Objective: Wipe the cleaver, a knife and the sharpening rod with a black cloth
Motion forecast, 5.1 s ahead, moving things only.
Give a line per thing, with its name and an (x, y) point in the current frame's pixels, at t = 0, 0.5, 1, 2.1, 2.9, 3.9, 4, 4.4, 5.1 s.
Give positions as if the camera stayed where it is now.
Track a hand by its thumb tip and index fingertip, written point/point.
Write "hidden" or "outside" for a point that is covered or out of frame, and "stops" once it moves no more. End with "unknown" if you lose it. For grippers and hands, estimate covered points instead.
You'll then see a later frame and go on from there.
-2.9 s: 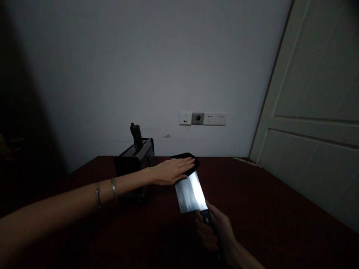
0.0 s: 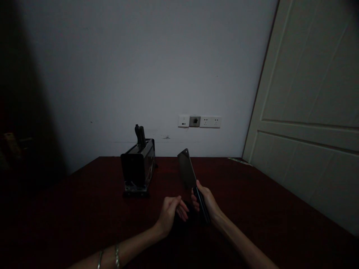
steel cleaver with black handle: (190, 178) (189, 176) (188, 175) (186, 174) (183, 167) (177, 167) (176, 167) (178, 165) (181, 177)
black cloth with pale underside: (183, 222) (183, 222) (183, 222) (183, 222) (183, 222) (179, 223) (181, 223) (205, 184) (184, 152)
left hand: (182, 194)/(188, 212) (183, 194)/(188, 211) (175, 189)/(183, 195) (179, 180)/(190, 191) (180, 168)/(187, 185) (171, 168)/(176, 177) (171, 167)/(175, 177) (172, 166)/(173, 178) (173, 181)/(171, 198)
right hand: (196, 179)/(193, 193) (192, 178)/(189, 191) (190, 179)/(186, 191) (184, 179)/(180, 186) (194, 182)/(187, 194) (185, 236)/(172, 223) (189, 232)/(176, 220) (204, 178)/(203, 182) (188, 155)/(183, 148)

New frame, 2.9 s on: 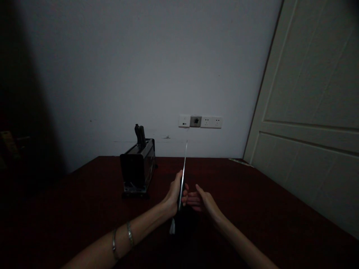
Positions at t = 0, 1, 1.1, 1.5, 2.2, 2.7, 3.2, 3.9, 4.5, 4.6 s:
steel cleaver with black handle: (183, 169) (177, 169) (177, 168) (178, 167) (181, 179) (179, 178) (185, 179) (184, 179) (183, 176) (183, 175)
black cloth with pale underside: (184, 226) (179, 227) (181, 227) (207, 187) (185, 152) (176, 168) (184, 150) (186, 154) (191, 155) (189, 159)
left hand: (180, 170)/(188, 188) (171, 169)/(176, 179) (171, 169)/(175, 179) (172, 167)/(173, 180) (173, 183)/(171, 201) (173, 183)/(169, 203) (177, 183)/(171, 207) (177, 183)/(170, 206) (177, 183)/(168, 201) (176, 183)/(168, 201)
right hand: (195, 184)/(187, 196) (185, 241)/(171, 227) (190, 236)/(176, 224) (205, 180)/(204, 184) (189, 156)/(183, 149) (178, 175)/(171, 172) (185, 153)/(181, 151) (187, 156)/(183, 155) (192, 157)/(188, 156) (190, 163)/(186, 161)

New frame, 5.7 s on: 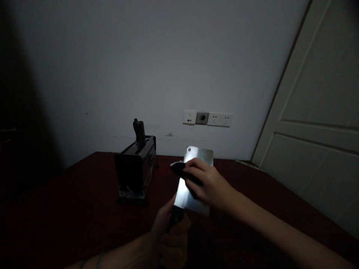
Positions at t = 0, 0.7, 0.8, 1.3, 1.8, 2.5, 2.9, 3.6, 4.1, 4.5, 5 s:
steel cleaver with black handle: (192, 190) (193, 188) (195, 192) (195, 192) (187, 179) (192, 185) (190, 183) (189, 181) (187, 183) (193, 184) (194, 170)
black cloth with pale underside: (186, 175) (187, 186) (194, 165) (197, 156) (182, 192) (199, 153) (181, 186) (188, 191) (194, 172) (202, 188) (220, 162)
left hand: (183, 199)/(169, 233) (182, 198)/(172, 233) (184, 200)/(173, 237) (184, 195)/(175, 232) (176, 188)/(170, 217) (181, 190)/(172, 223) (180, 190)/(171, 221) (178, 189)/(170, 220) (178, 188)/(169, 218) (183, 192)/(175, 227) (185, 177)/(182, 205)
right hand: (187, 181)/(180, 174) (189, 194)/(181, 187) (194, 169)/(189, 163) (198, 159)/(193, 155) (186, 198)/(177, 193) (200, 156)/(195, 153) (180, 189)/(176, 189) (190, 199)/(182, 194) (196, 177)/(189, 176) (201, 187)/(197, 189) (218, 158)/(211, 153)

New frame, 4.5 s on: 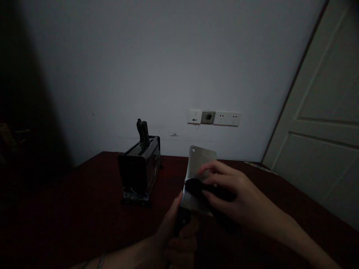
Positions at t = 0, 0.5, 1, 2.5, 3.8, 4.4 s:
steel cleaver with black handle: (198, 188) (199, 174) (202, 174) (208, 176) (203, 176) (198, 170)
black cloth with pale underside: (208, 194) (228, 166) (210, 186) (206, 201) (213, 210) (218, 203)
left hand: (187, 197)/(178, 236) (189, 180)/(186, 212) (192, 184)/(186, 221) (195, 190)/(187, 230) (191, 189)/(184, 230) (185, 184)/(182, 225)
right hand: (207, 193)/(202, 195) (227, 162)/(219, 156) (205, 189)/(198, 187) (201, 205)/(190, 204) (206, 208)/(200, 211) (214, 200)/(202, 196)

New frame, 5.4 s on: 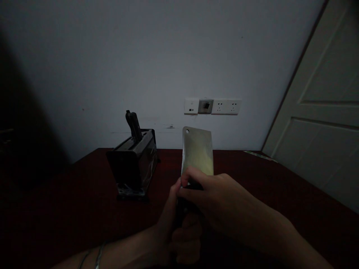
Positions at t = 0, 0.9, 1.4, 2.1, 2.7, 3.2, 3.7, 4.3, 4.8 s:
steel cleaver with black handle: (196, 168) (199, 169) (200, 170) (197, 169) (199, 169) (196, 166) (198, 166) (197, 163) (193, 159)
black cloth with pale underside: (194, 197) (195, 208) (198, 209) (209, 208) (210, 210) (231, 174) (228, 165) (247, 155) (261, 154)
left hand: (183, 183)/(179, 227) (184, 185)/(177, 236) (184, 187)/(175, 238) (184, 184)/(174, 232) (185, 185)/(175, 235) (183, 180)/(182, 227) (185, 180)/(189, 222) (200, 198)/(200, 206) (203, 195)/(196, 201)
right hand: (195, 200)/(182, 198) (194, 207)/(187, 208) (197, 207)/(189, 206) (203, 204)/(196, 208) (207, 206)/(196, 209) (221, 173)/(218, 166) (225, 161)/(215, 155) (244, 149)/(235, 146) (258, 146)/(248, 140)

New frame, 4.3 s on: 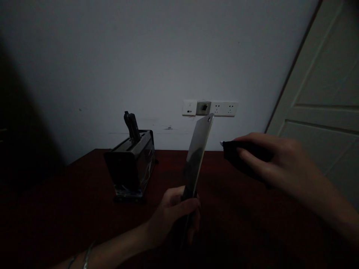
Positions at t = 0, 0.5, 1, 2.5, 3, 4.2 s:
steel cleaver with black handle: (195, 164) (191, 160) (196, 170) (191, 168) stops
black cloth with pale underside: (242, 156) (255, 156) (221, 174) (203, 196) (201, 195) (199, 194)
left hand: (198, 199)/(197, 206) (201, 195)/(193, 201) (205, 205)/(199, 209) (203, 209)/(201, 214) (201, 209)/(199, 209) (199, 209)/(194, 201)
right hand: (240, 150)/(231, 147) (253, 148)/(243, 142) (213, 176)/(204, 171) (202, 193)/(200, 197) (201, 194)/(199, 197) (195, 193)/(194, 194)

